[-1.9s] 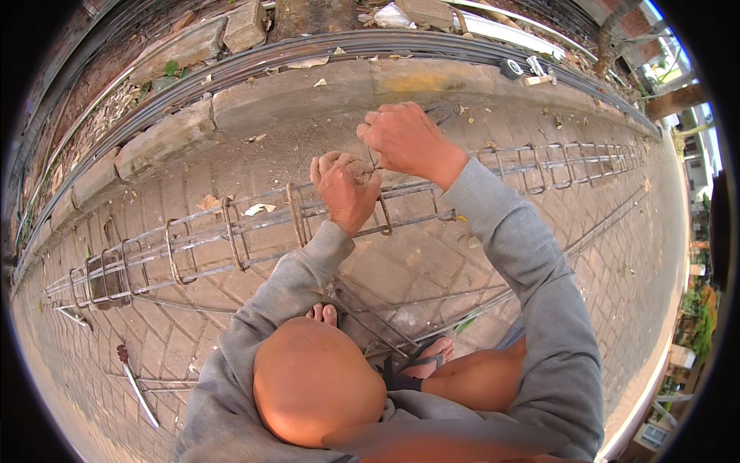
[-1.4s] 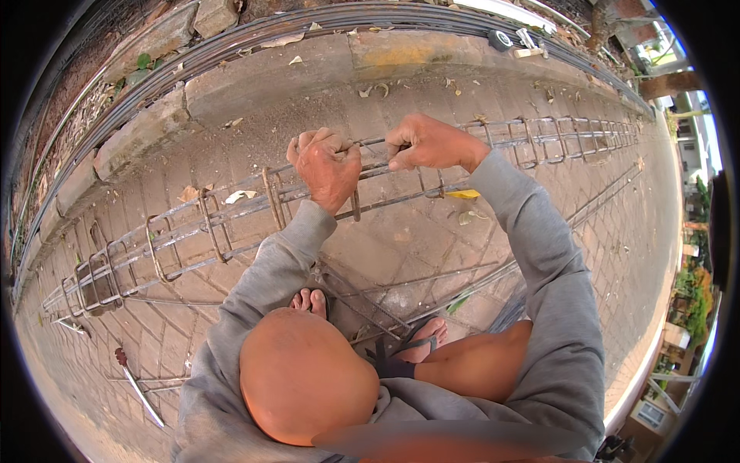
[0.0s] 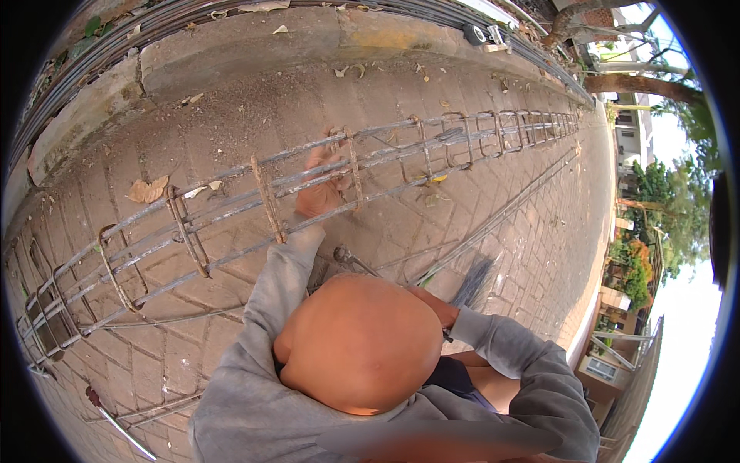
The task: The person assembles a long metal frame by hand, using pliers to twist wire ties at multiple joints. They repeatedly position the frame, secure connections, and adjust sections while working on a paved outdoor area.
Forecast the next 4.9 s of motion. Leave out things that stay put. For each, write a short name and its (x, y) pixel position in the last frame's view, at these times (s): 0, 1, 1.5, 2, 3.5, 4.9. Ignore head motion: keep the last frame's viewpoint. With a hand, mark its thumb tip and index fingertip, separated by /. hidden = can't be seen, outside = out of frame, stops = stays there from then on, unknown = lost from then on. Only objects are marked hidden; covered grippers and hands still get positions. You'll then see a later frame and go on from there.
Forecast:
long-handled steel pliers: (368, 270) (423, 97) (409, 104) (421, 112) (433, 136) (433, 132)
coil of thin tie wire: hidden (419, 168) (418, 172) (405, 161) (463, 185) (435, 132)
left hand: (333, 156)/(332, 130) (336, 134)/(351, 128) (344, 140)/(357, 136) (346, 144)/(354, 137) (345, 145)/(352, 136) (349, 147)/(355, 143)
right hand: (392, 314)/(384, 309) (487, 82)/(430, 66) (467, 71)/(419, 76) (472, 112)/(487, 99) (495, 139)/(503, 126) (508, 150)/(540, 141)

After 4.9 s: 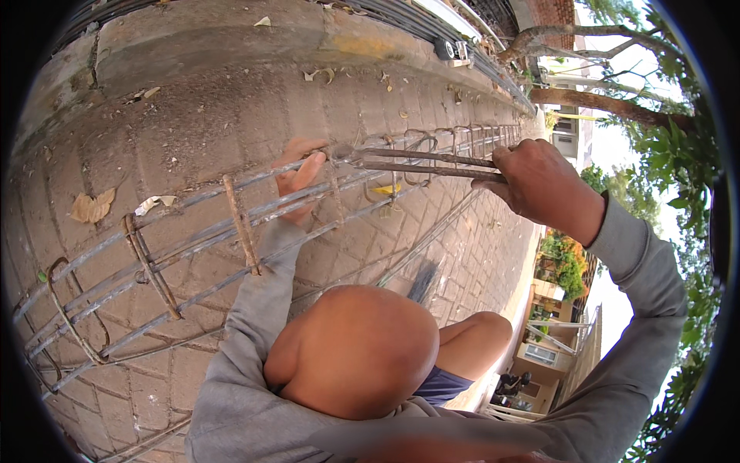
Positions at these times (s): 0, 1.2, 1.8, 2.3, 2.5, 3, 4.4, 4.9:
long-handled steel pliers: (416, 161) (416, 178) (431, 194) (410, 235) (431, 171) (422, 147) (410, 152) (415, 173)
coil of thin tie wire: (420, 162) (388, 81) (326, 278) (335, 299) (306, 273) (309, 204) (302, 196) (303, 236)
left hand: (315, 161)/(321, 156) (318, 155)/(326, 146) (306, 162)/(308, 138) (340, 270)/(357, 258) (306, 253)/(312, 250) (297, 174)/(306, 172) (311, 193)/(300, 178) (289, 200)/(291, 199)
right hand: (486, 184)/(516, 178) (470, 212)/(487, 214) (491, 238)/(488, 255) (470, 263)/(454, 249) (497, 206)/(489, 162) (496, 150)/(479, 107) (482, 152)/(492, 144) (474, 204)/(455, 181)

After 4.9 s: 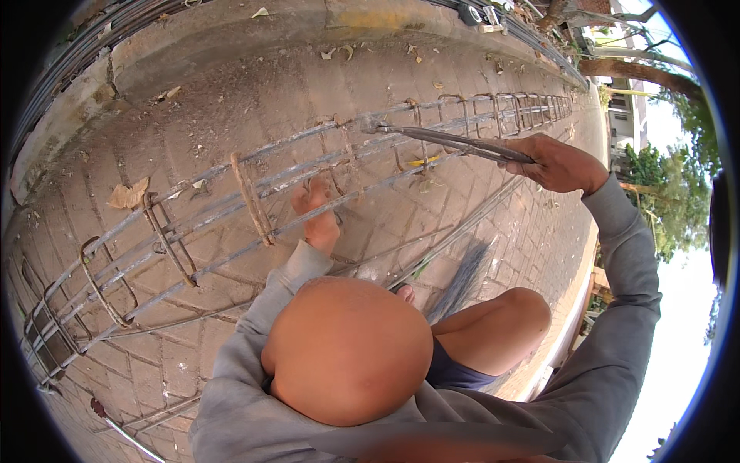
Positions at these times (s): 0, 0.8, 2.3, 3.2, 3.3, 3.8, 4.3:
long-handled steel pliers: (442, 139) (421, 223) stops
coil of thin tie wire: (331, 211) (434, 227) (338, 281) (341, 194) (329, 191) stops
left hand: (318, 177)/(322, 176) (451, 178)/(449, 152) (307, 270)/(309, 262) (335, 197)/(311, 185) (323, 195)/(301, 184) (311, 183)/(314, 179) (299, 176)/(305, 171)
right hand: (509, 170)/(487, 145) (429, 241)/(398, 221) (353, 281)/(346, 275) (368, 214)/(361, 206) (361, 210)/(353, 202) (332, 200)/(332, 190) (334, 196)/(323, 200)

